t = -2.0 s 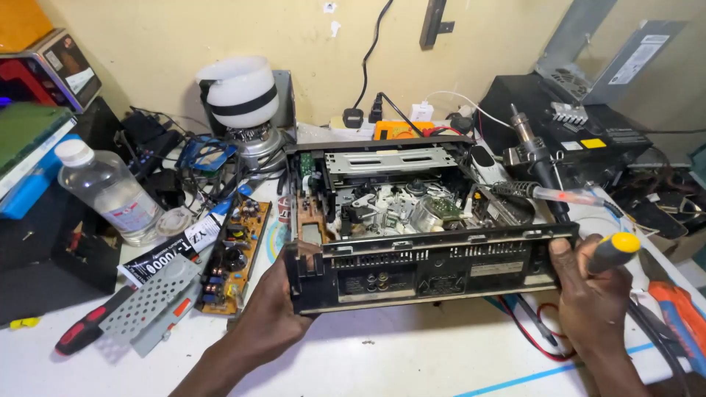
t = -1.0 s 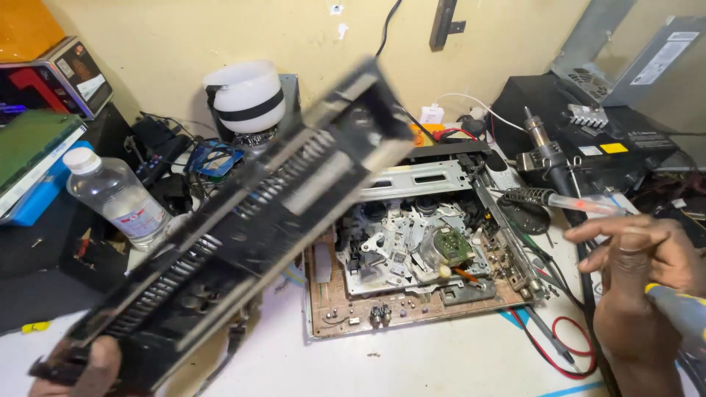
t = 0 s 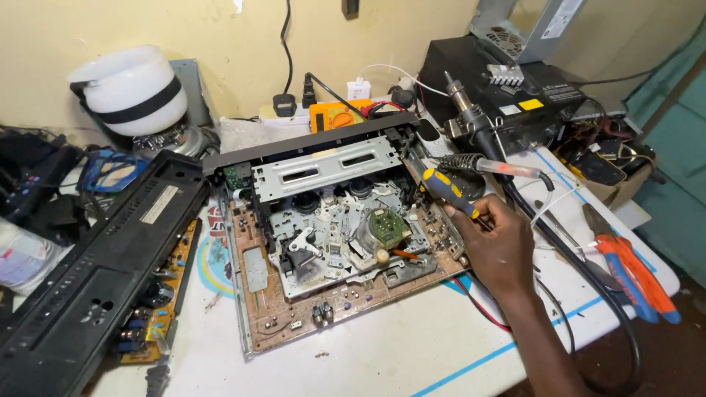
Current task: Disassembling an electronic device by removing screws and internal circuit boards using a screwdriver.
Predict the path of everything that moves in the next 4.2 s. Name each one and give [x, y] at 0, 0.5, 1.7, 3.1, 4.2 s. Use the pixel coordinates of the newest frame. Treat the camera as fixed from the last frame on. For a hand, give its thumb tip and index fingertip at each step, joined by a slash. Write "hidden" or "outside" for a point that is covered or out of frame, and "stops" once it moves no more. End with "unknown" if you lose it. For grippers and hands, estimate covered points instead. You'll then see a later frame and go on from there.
yellow and grey screwdriver: [452, 193] [442, 205] [480, 247] [472, 277] [453, 288]
open VCR chassis with tape mechanism: [336, 226] [332, 228] [326, 226] [327, 228] [323, 232]
left hand: [102, 329]/[62, 313] [276, 317]/[283, 296] [219, 333]/[217, 330] [332, 327]/[350, 316] [266, 277]/[267, 251]
right hand: [451, 217]/[466, 227] [444, 225]/[463, 238] [487, 259]/[488, 258] [444, 258]/[471, 271] [440, 258]/[457, 282]

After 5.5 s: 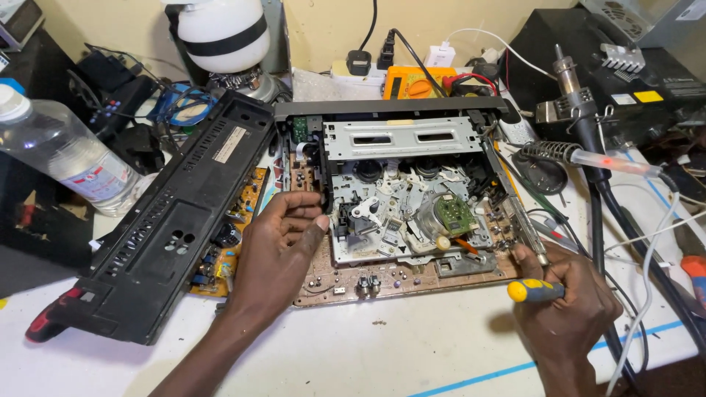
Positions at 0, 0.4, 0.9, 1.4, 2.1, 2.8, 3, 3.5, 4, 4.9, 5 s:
yellow and grey screwdriver: [537, 291] [534, 292] [529, 293] [563, 299] [522, 292] [436, 271] [438, 272] [445, 281] [447, 275] [676, 313] outside
left hand: [327, 222]/[321, 200] [328, 226]/[323, 203] [330, 242]/[324, 210] [337, 245]/[328, 212] [337, 217]/[313, 187] [332, 226]/[318, 190] [325, 226]/[318, 192] [315, 223]/[329, 212] [325, 240]/[335, 224] [340, 237]/[329, 193] [345, 230]/[325, 193]
right hand: [519, 248]/[551, 290] [521, 249]/[547, 295] [518, 247]/[543, 295] [566, 244]/[564, 286] [508, 288]/[513, 285] [458, 275]/[449, 263] [456, 282]/[448, 262] [454, 285]/[442, 260] [450, 275]/[443, 266] [621, 240]/[637, 218] outside/[703, 202]

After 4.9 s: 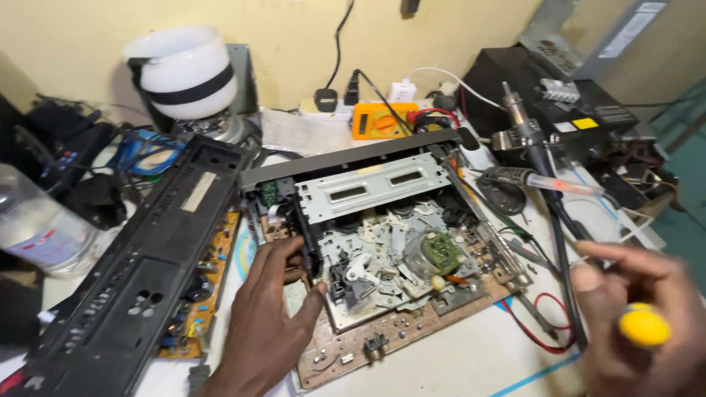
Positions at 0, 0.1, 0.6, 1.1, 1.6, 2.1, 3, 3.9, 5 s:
yellow and grey screwdriver: [640, 336] [681, 295] [659, 126] [578, 148] [560, 147] [554, 144] [535, 145] [525, 133] [553, 133]
small metal screw: hidden hidden hidden [464, 230] [464, 230] [464, 230] [459, 233] [466, 234] [478, 216]
left hand: [321, 283]/[306, 238] [326, 276]/[302, 237] [308, 258]/[289, 221] [309, 261]/[288, 225] [311, 264]/[293, 226] [311, 264]/[293, 227] [311, 266]/[293, 229] [308, 262]/[292, 226] [307, 255]/[290, 225]
right hand: [584, 269]/[594, 247] [689, 238]/[646, 231] [625, 126]/[618, 109] [543, 155]/[586, 104] [529, 152]/[570, 105] [525, 151]/[555, 102] [504, 134]/[549, 140] [508, 83]/[487, 106] [634, 75]/[549, 108]

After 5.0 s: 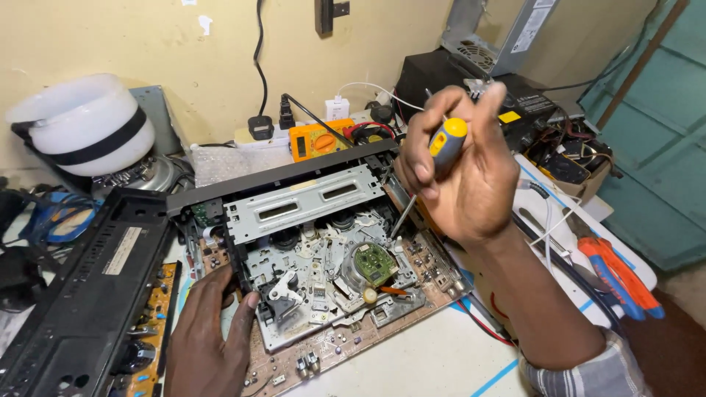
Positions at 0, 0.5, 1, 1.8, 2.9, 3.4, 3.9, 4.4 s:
yellow and grey screwdriver: [440, 152] [561, 137] [410, 249] [408, 253] [483, 206] [471, 165] [466, 159] [444, 146]
right hand: [494, 92]/[433, 128] [530, 116]/[506, 134] [422, 265]/[398, 240] [418, 263]/[398, 238] [457, 217]/[452, 194] [454, 165]/[469, 150] [450, 161]/[463, 146] [429, 171]/[441, 94]

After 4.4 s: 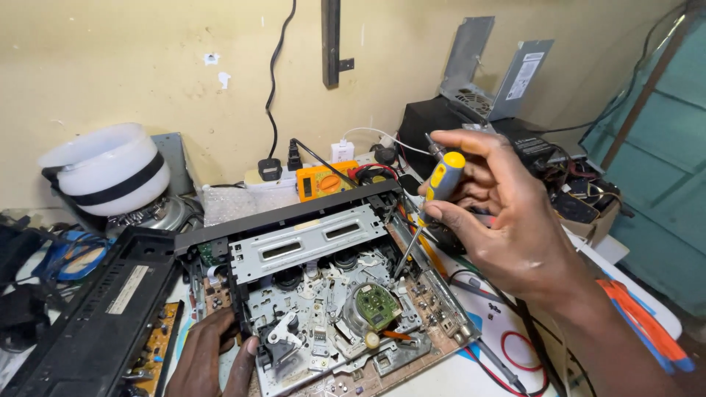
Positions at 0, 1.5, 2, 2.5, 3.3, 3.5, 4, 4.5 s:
yellow and grey screwdriver: [440, 185] [441, 189] [437, 190] [446, 185] [458, 204] [456, 197] [487, 205] [544, 214]
left hand: [254, 339]/[237, 308] [303, 293]/[302, 269] [393, 299]/[383, 282] [394, 294]/[383, 282] [393, 307]/[388, 297] [389, 303]/[394, 289] [393, 304]/[394, 287] [393, 295]/[386, 292]
right hand: [427, 208]/[435, 138] [405, 257]/[400, 242] [399, 255]/[403, 240] [410, 248]/[408, 236] [404, 256]/[421, 248] [409, 256]/[404, 247] [411, 252]/[417, 244] [452, 241]/[449, 236]

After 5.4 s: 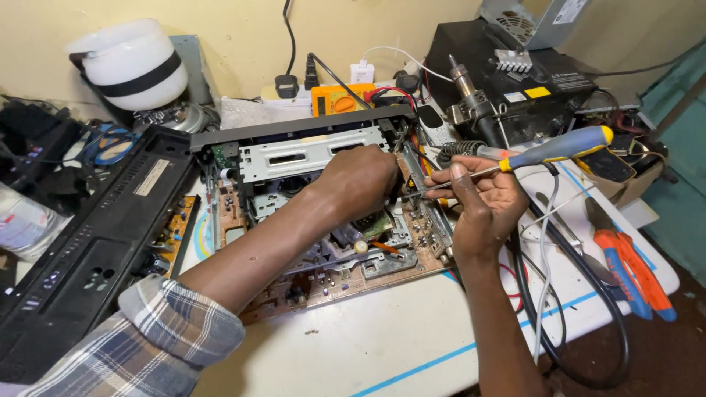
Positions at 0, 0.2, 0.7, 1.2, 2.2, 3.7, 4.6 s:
yellow and grey screwdriver: [548, 151] [553, 157] [528, 170] [329, 180] [317, 185] [440, 196] [410, 212]
small metal screw: hidden hidden [287, 237] [369, 220] hidden hidden hidden
left hand: [375, 195]/[379, 197] [363, 198]/[369, 200] [284, 243]/[288, 240] [359, 222]/[366, 222] [329, 222]/[353, 210] [269, 188]/[224, 151] [253, 188]/[232, 158]
right hand: [455, 166]/[455, 162] [460, 168]/[460, 162] [465, 164]/[456, 163] [358, 245]/[369, 190] [459, 189]/[462, 178] [419, 170]/[420, 179] [395, 201]/[396, 218]

